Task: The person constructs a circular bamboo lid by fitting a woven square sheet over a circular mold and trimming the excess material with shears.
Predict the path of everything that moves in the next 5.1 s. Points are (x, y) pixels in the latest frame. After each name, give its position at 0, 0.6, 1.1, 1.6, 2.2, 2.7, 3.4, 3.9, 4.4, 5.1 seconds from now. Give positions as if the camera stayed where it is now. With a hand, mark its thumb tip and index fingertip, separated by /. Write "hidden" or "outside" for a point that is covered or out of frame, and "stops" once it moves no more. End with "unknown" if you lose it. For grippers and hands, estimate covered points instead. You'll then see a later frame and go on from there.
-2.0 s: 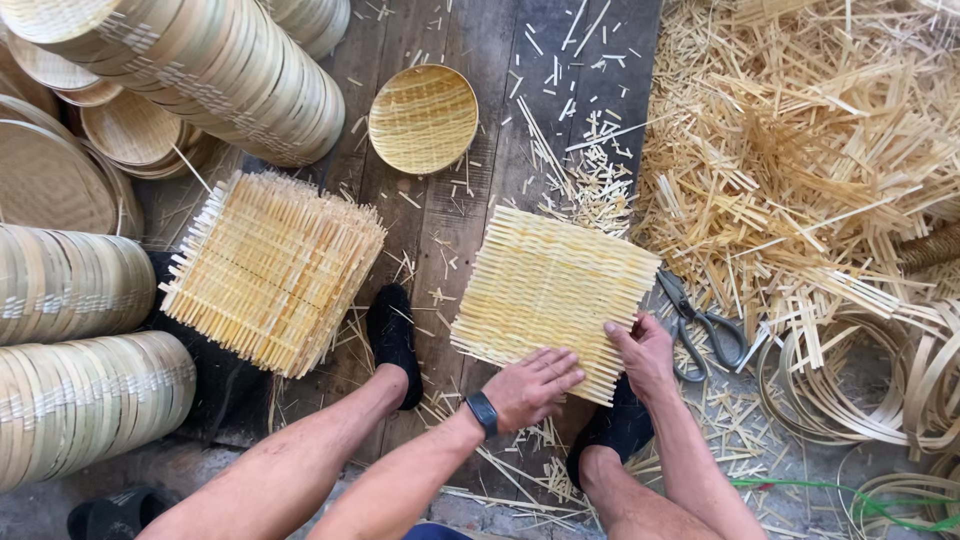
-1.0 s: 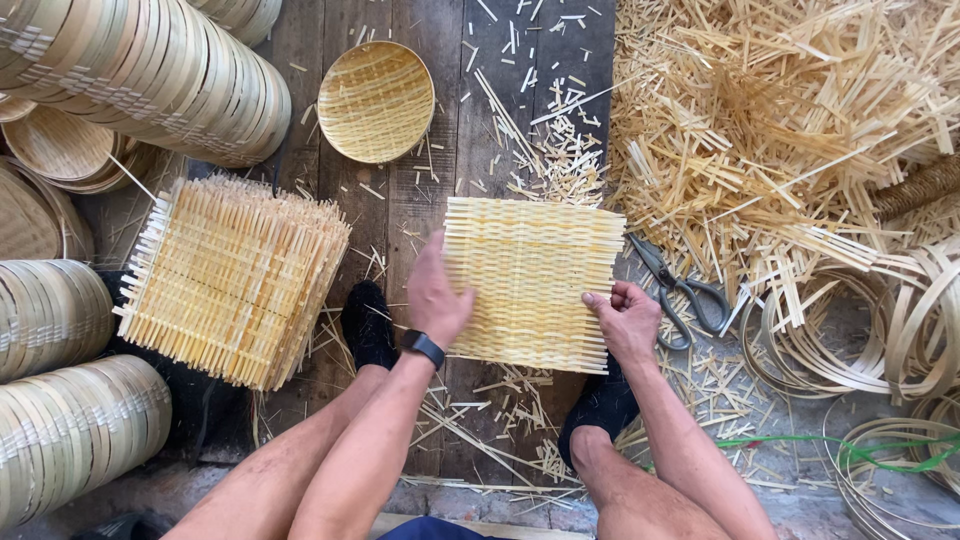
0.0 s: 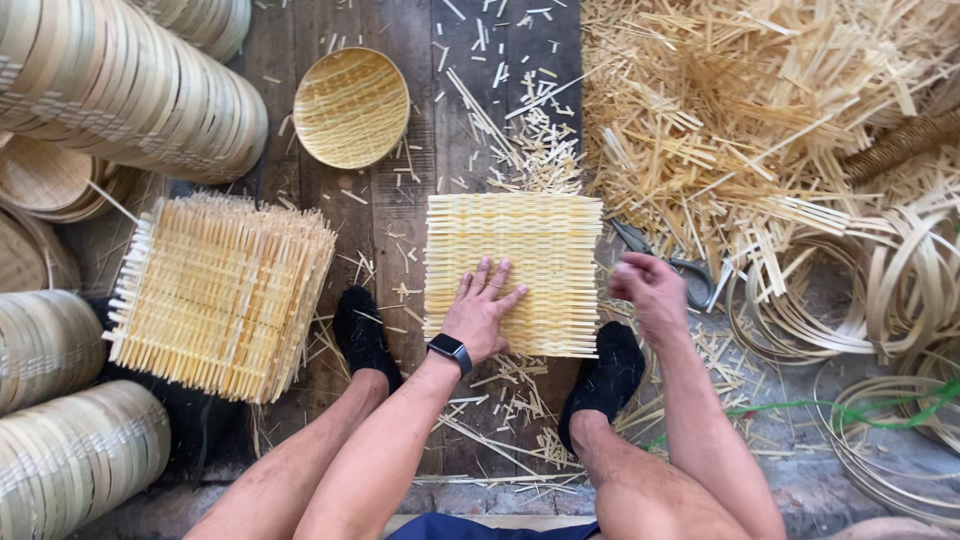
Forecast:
bamboo hoop: hidden outside outside (844, 248) (658, 495) (587, 473) (573, 394) (542, 303) (541, 303) (517, 284)
left hand: (504, 349)/(526, 285) (517, 350)/(536, 288) (529, 339)/(535, 275) (650, 325)/(661, 270) (515, 316)/(555, 290) (502, 258)/(522, 341) (490, 256)/(511, 310) (430, 227)/(444, 262) (430, 237)/(434, 279) (403, 223)/(409, 260)
right hand: (621, 269)/(624, 259) (947, 346)/outside outside outside/(942, 366) (703, 366)/(657, 328) (522, 374)/(532, 354) (527, 308)/(541, 286) (678, 237)/(638, 257) (685, 233)/(651, 250) (647, 238)/(624, 273)

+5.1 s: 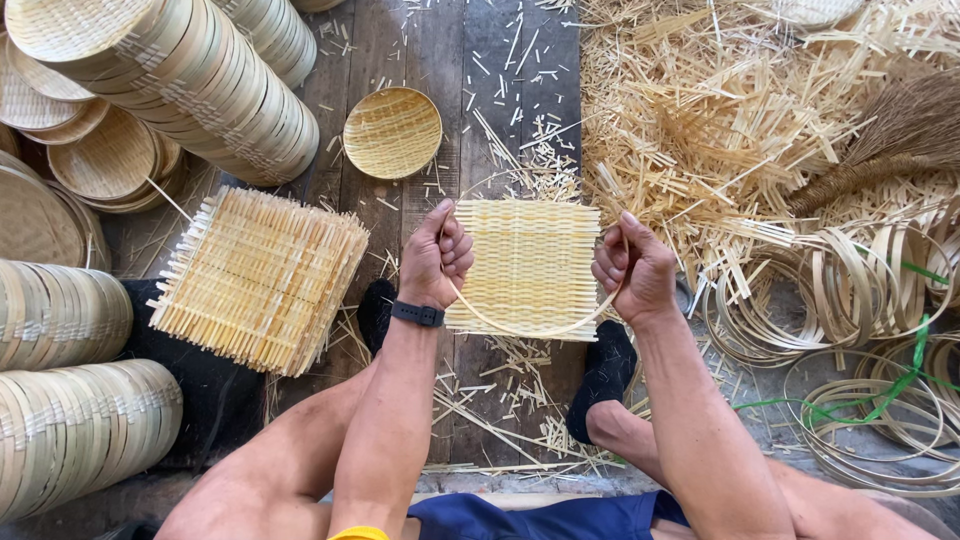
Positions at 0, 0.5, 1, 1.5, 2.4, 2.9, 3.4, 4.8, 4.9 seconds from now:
bamboo hoop: (533, 252) (518, 258) (519, 273) (517, 275) (517, 281) (515, 277) stops
left hand: (443, 201)/(445, 231) (437, 223)/(448, 234) (463, 273)/(458, 260) (460, 271)/(458, 256) (459, 278)/(452, 272) (459, 275)/(454, 268) (459, 266)/(454, 258) (518, 210)/(506, 223) (519, 210)/(506, 226)
right hand: (631, 216)/(615, 243) (591, 239)/(585, 244) (575, 273)/(582, 256) (574, 271)/(581, 266) (572, 277)/(580, 272) (569, 273)/(579, 268) (525, 281)/(551, 240) (535, 212)/(536, 217) (539, 216)/(540, 233)

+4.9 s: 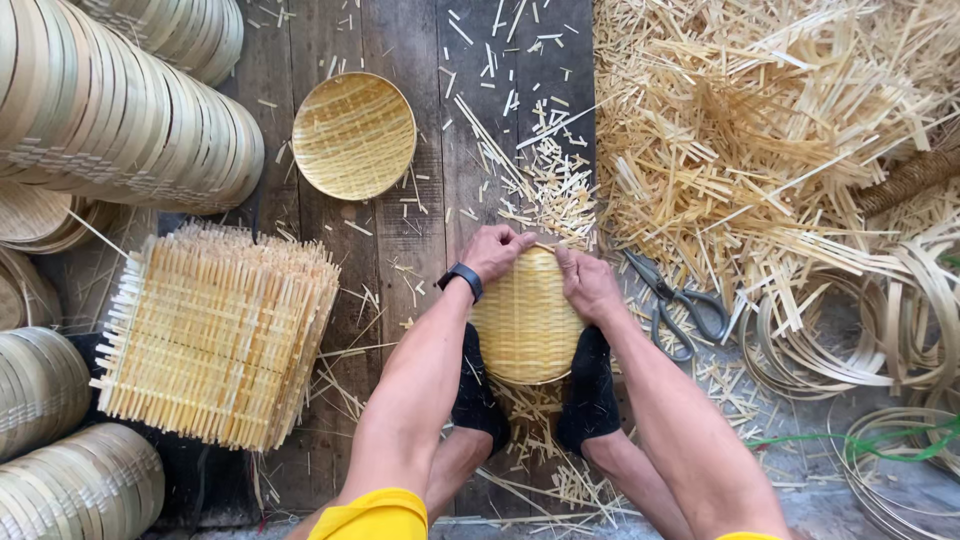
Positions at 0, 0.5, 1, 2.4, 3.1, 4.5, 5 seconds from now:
woven bamboo sheet: (528, 314) (526, 312) (524, 319) (515, 336) (532, 329) (529, 337) (530, 322)
round wooden mold: hidden hidden hidden (513, 335) (533, 325) (529, 334) (531, 319)
metal shears: (675, 303) (675, 303) (675, 303) (658, 319) (683, 356) (605, 340) (653, 374)
left hand: (533, 236)/(519, 250) (529, 237)/(517, 244) (466, 280)/(465, 286) (521, 364)/(482, 323) (539, 343)/(551, 296) (536, 367)/(550, 338) (562, 317)/(482, 290)
right hand: (558, 251)/(560, 263) (568, 236)/(559, 256) (471, 267)/(502, 265) (666, 363)/(689, 335) (645, 378)/(642, 375) (595, 355)/(609, 368) (642, 388)/(670, 375)

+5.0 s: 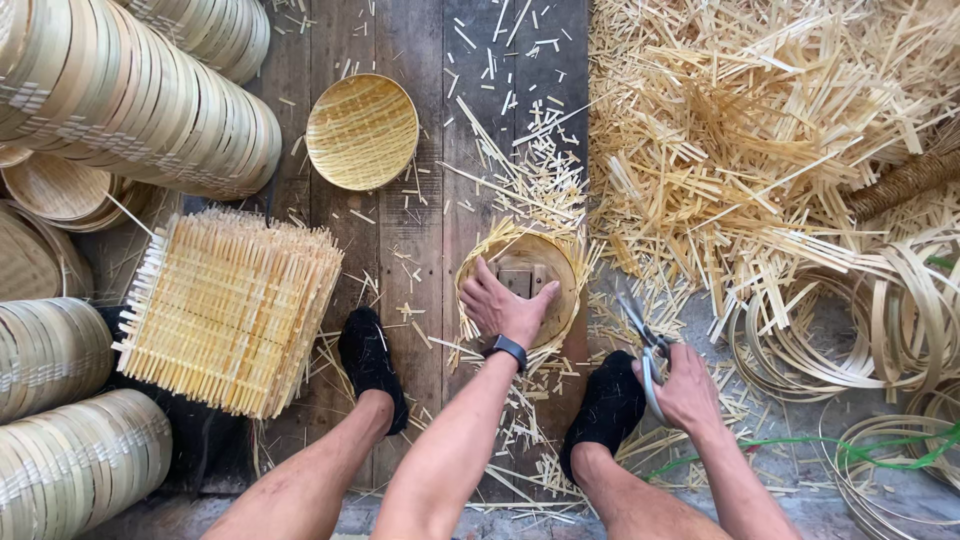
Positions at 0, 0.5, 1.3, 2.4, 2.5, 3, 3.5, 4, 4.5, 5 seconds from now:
woven bamboo sheet: (522, 293) (533, 292) (542, 301) (542, 308) (542, 310) stops
round wooden mold: (523, 289) (533, 291) (545, 301) (544, 310) (544, 312) (536, 313) (535, 309) (535, 313) (532, 305) (536, 313)
metal shears: (646, 348) (619, 311) (626, 286) (626, 288) (613, 286) (628, 289) (622, 289) (620, 288) (618, 286) (603, 285)
left hand: (552, 288)/(478, 262) (567, 290)/(485, 269) (572, 322)/(519, 258) (542, 348)/(567, 277) (537, 351)/(572, 283) (550, 329)/(522, 266) (534, 341)/(532, 268) (565, 347)/(556, 283) (551, 336)/(513, 264) (539, 351)/(546, 274)
right hand: (632, 360)/(665, 350) (627, 328)/(653, 327) (642, 289)/(667, 298) (643, 298)/(668, 285) (622, 298)/(654, 279) (627, 310)/(665, 287) (648, 291)/(663, 289) (624, 296)/(653, 285) (633, 295)/(653, 284) (620, 290)/(648, 279)

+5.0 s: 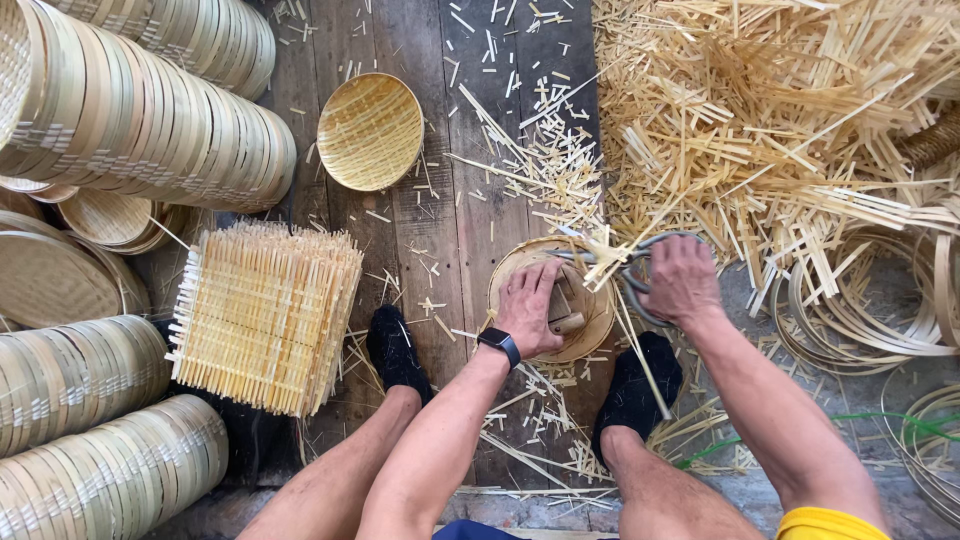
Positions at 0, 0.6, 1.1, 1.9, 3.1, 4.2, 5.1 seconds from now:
metal shears: (624, 266) (623, 265) (624, 268) (749, 224) (697, 246) stops
left hand: (558, 339)/(559, 259) (568, 332)/(555, 257) (551, 342)/(574, 272) (539, 297)/(501, 280) (565, 243)/(557, 239) (496, 305)/(501, 302) (508, 300)/(519, 282)
right hand: (643, 270)/(673, 256) (648, 284)/(669, 264) (639, 276)/(663, 272) (729, 239)/(773, 250) (604, 297)/(616, 294) (613, 312)/(603, 309) (548, 341)/(598, 257)

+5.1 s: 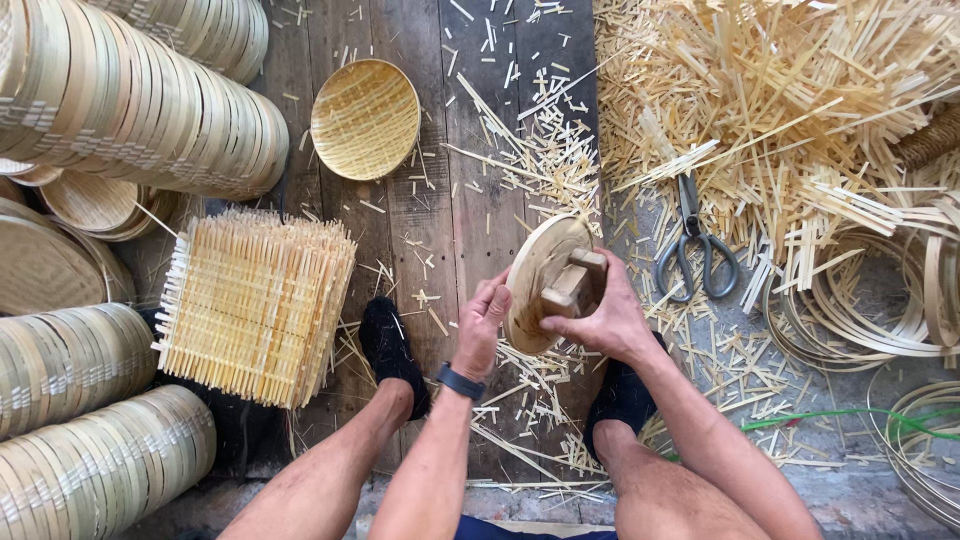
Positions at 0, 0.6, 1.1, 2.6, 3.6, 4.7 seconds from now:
woven bamboo sheet: (543, 282) (570, 264) (466, 259) (511, 269) (351, 107) (349, 119)
bamboo hoop: hidden hidden (466, 259) (511, 269) (351, 107) (349, 119)
round wooden mold: (561, 283) (588, 270) (599, 286) (554, 294) stops
left hand: (504, 289)/(515, 272) (545, 266)/(541, 242) (384, 232)/(415, 245) (576, 327)/(561, 286) (370, 170)/(378, 159) (315, 315)/(247, 277)
right hand: (543, 330)/(595, 248) (575, 305)/(617, 251) (623, 304)/(600, 270) (607, 328)/(603, 325) (604, 339)/(604, 327) (599, 337)/(601, 330)

